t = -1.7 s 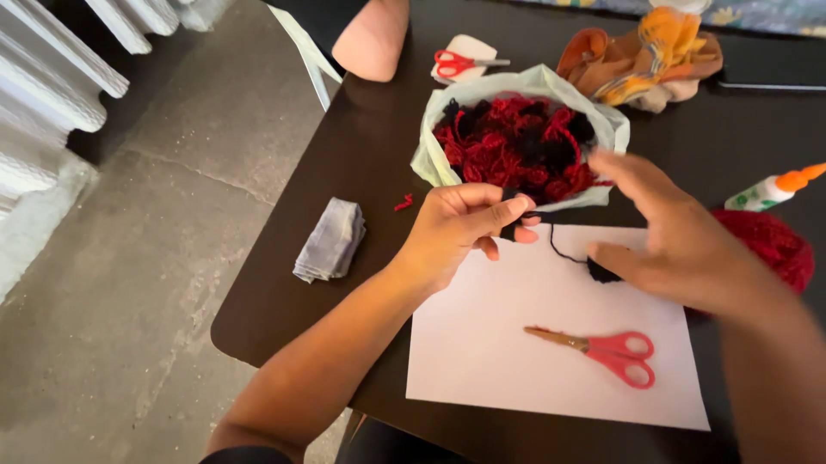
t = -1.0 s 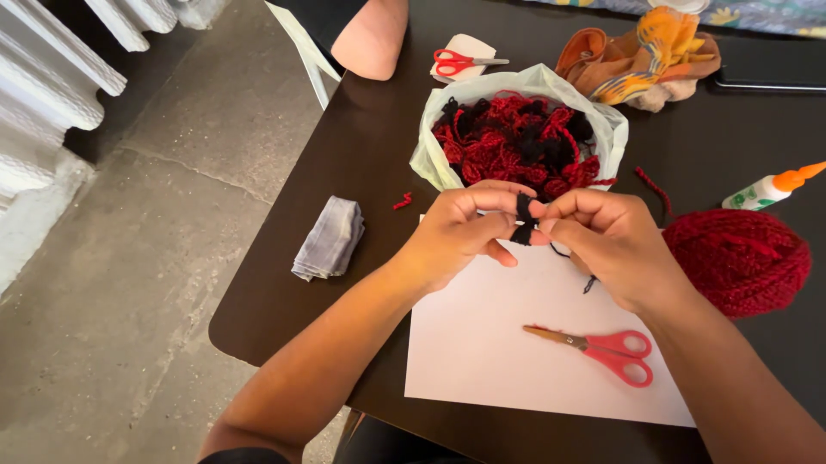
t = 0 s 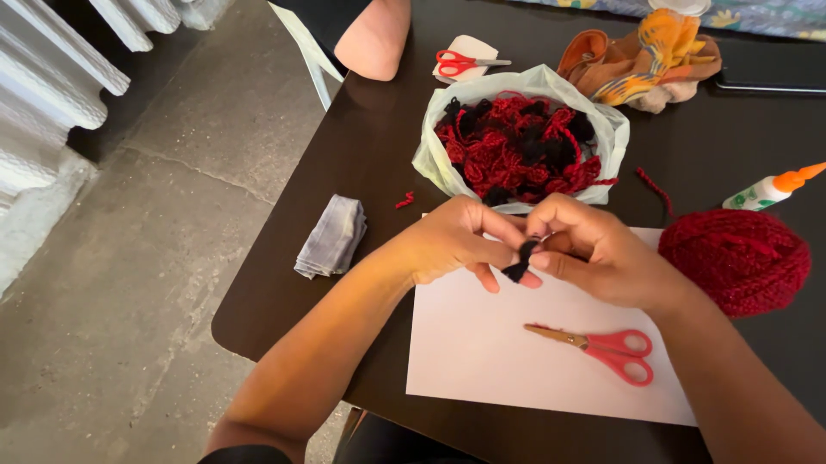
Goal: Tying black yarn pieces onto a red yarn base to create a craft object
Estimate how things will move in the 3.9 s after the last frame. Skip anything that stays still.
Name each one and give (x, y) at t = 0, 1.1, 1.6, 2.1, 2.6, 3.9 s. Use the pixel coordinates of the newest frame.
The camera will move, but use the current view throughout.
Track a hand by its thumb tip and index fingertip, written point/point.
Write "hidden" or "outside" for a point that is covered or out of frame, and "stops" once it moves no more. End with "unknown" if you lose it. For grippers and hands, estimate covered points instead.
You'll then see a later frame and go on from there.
small black yarn bundle: (521, 260) (540, 204) (538, 206) (542, 213) (548, 208) (541, 215)
left hand: (518, 266)/(537, 253) (527, 222)/(523, 181) (527, 214)/(527, 202) (520, 222)/(535, 205) (489, 184)/(501, 185) (528, 217)/(538, 207)
right hand: (534, 260)/(531, 242) (552, 223)/(545, 219) (556, 231)/(555, 195) (558, 214)/(546, 183) (580, 185)/(566, 185) (559, 200)/(546, 198)

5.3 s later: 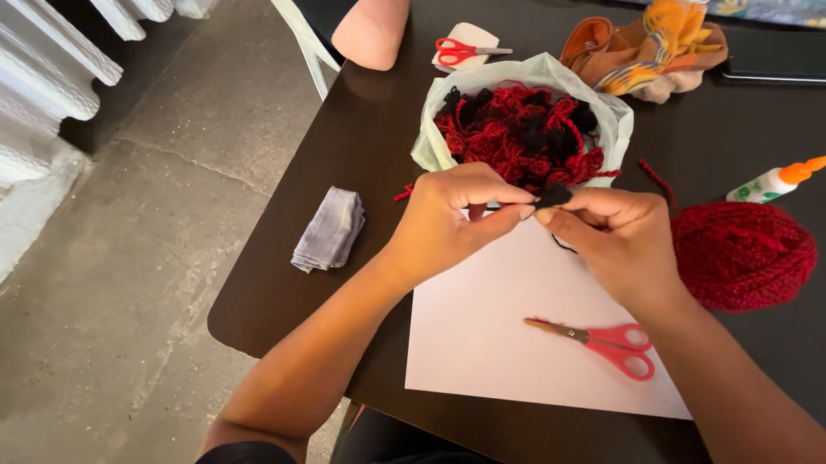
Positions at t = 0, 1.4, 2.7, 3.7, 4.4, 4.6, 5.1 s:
small black yarn bundle: (551, 198) (534, 202) (516, 205) (521, 211) (522, 220) (535, 235) (525, 240)
left hand: (523, 209)/(535, 196) (519, 226)/(532, 193) (513, 208)/(514, 207) (516, 219)/(517, 219) (519, 211)/(526, 217) (509, 214)/(536, 234) (511, 228)/(515, 230)
right hand: (540, 217)/(549, 223) (542, 214)/(534, 212) (560, 226)/(547, 216) (536, 243)/(532, 221) (535, 234)/(542, 238) (544, 243)/(548, 246) (535, 250)/(537, 252)

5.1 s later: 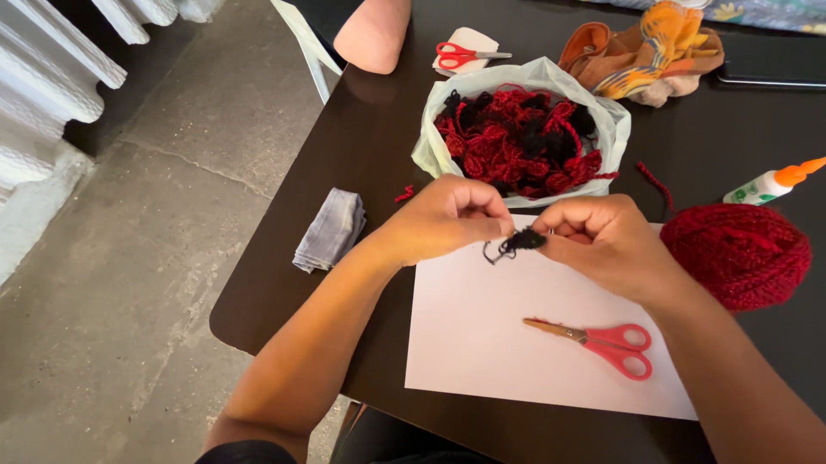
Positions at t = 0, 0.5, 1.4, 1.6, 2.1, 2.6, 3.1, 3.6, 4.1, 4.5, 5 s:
small black yarn bundle: (523, 240) (527, 218) (526, 212) (525, 222) (528, 223) (533, 224) (527, 210) (528, 215) (530, 220) (526, 210) (525, 235)
left hand: (509, 227)/(513, 230) (515, 222)/(524, 213) (517, 230)/(517, 222) (523, 234)/(521, 227) (516, 236)/(521, 228) (520, 238)/(525, 229) (510, 221)/(512, 215) (503, 223)/(501, 224) (519, 209)/(506, 217) (518, 210)/(510, 189) (515, 203)/(519, 209)
right hand: (533, 250)/(535, 251) (533, 225)/(538, 234) (532, 226)/(530, 215) (536, 214)/(530, 206) (555, 213)/(537, 205) (552, 207)/(545, 219) (543, 223)/(551, 190) (534, 230)/(517, 230) (533, 217)/(535, 223) (544, 211)/(545, 209) (528, 211)/(530, 213)

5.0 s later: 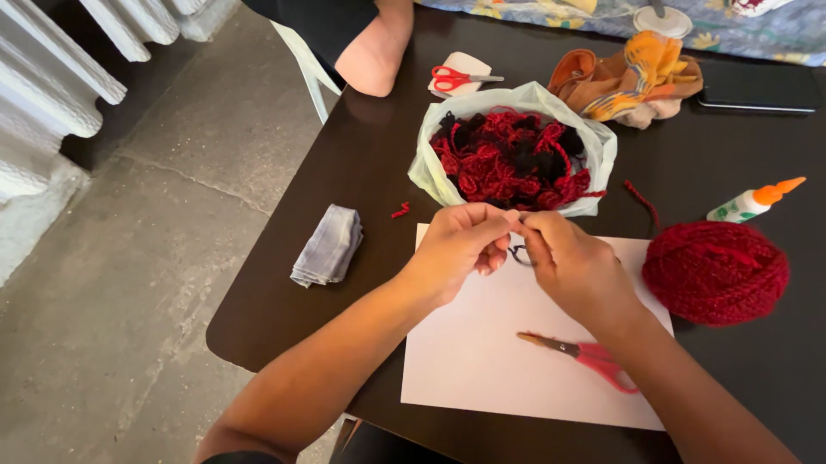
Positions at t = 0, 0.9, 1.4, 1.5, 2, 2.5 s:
small black yarn bundle: (519, 251) (523, 254) (519, 248) (520, 245) (520, 236) (521, 213)
left hand: (509, 221)/(513, 227) (516, 248)/(520, 239) (519, 229)/(529, 219) (518, 225)/(529, 219) (515, 222)/(514, 218) (522, 224)/(524, 215)
right hand: (521, 229)/(523, 230) (529, 225)/(524, 226) (540, 213)/(532, 221) (539, 215)/(534, 223) (529, 232)/(540, 225) (533, 229)/(530, 215)

